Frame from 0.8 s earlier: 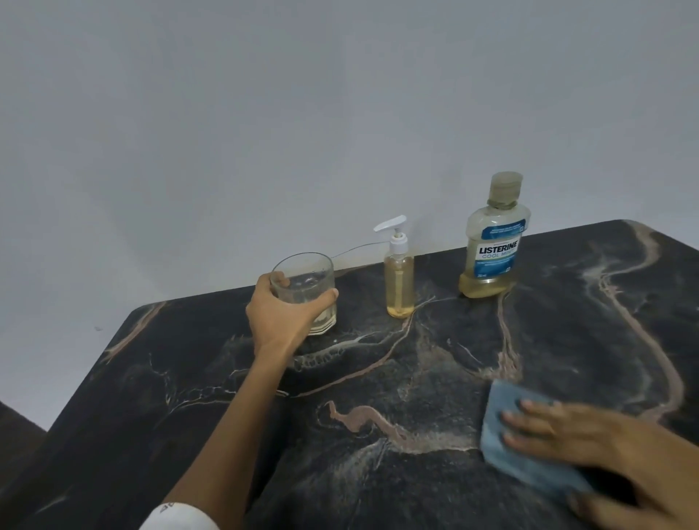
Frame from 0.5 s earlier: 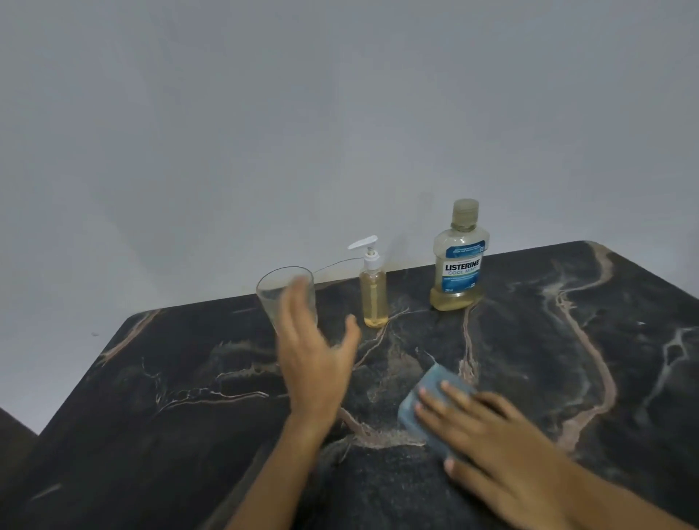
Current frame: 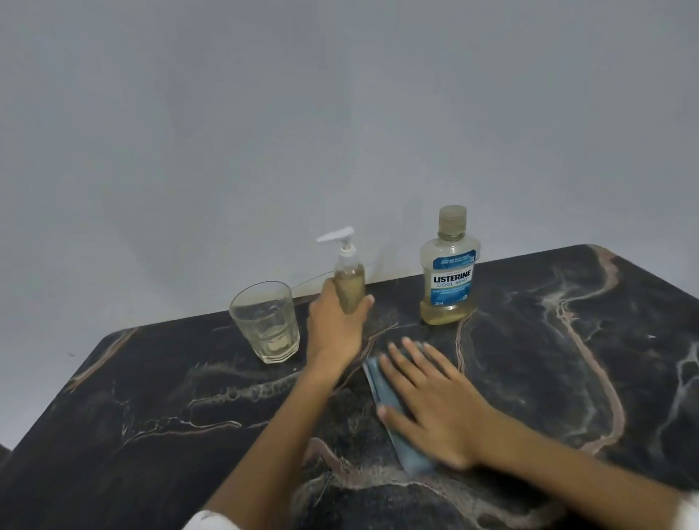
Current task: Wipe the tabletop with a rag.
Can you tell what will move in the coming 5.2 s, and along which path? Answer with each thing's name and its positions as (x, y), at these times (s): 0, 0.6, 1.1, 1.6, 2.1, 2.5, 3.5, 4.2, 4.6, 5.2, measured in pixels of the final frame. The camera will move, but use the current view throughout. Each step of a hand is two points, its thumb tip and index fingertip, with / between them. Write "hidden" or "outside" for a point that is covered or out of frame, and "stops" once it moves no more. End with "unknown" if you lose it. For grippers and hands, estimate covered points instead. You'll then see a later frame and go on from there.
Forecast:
blue folded rag: (400, 415) (433, 433) (501, 470) (611, 477) (531, 318) (574, 303) (491, 339) (533, 303) (606, 271) outside
small pump bottle of yellow liquid: (349, 282) (325, 257) (365, 296) stops
Listerine mouthwash bottle: (450, 274) (450, 274) (450, 274) (450, 274) (447, 272) (466, 205) (456, 238) (467, 274) (467, 273) (475, 276)
left hand: (370, 293)/(352, 287) (352, 269)/(336, 259) (388, 313)/(368, 302) (389, 315)/(338, 297) (462, 292)/(416, 260) (481, 223)/(456, 199) (474, 252)/(454, 226) (480, 289)/(465, 264) (483, 295)/(463, 268) (442, 479)/(417, 416)
right hand: (374, 398)/(379, 348) (409, 443)/(384, 375) (495, 510)/(458, 421) (612, 516)/(568, 439) (511, 309)/(505, 280) (547, 289)/(552, 265) (477, 334)/(461, 302) (521, 297)/(506, 274) (594, 262)/(586, 245) outside

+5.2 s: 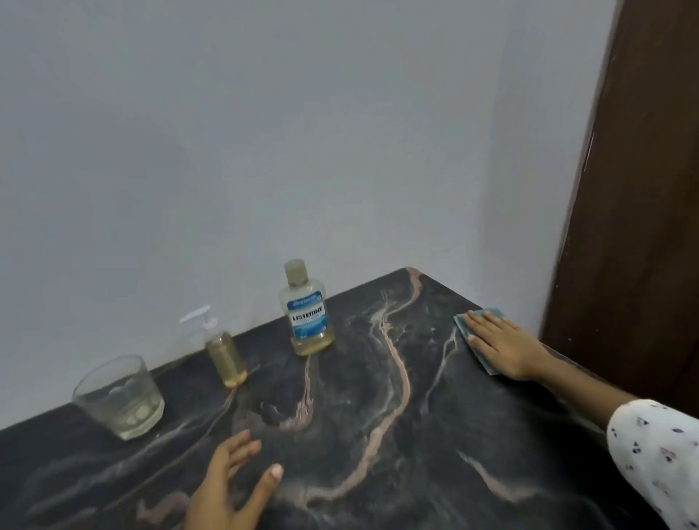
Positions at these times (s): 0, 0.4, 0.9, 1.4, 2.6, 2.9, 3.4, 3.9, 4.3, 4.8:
blue folded rag: (484, 340) (579, 384) (260, 473) outside outside outside outside outside outside outside
left hand: (280, 481)/(258, 437) outside/(205, 526) outside outside outside outside outside outside outside outside
right hand: (470, 335)/(465, 310) (546, 375)/(549, 348) (220, 504)/(227, 450) outside outside outside outside outside outside outside

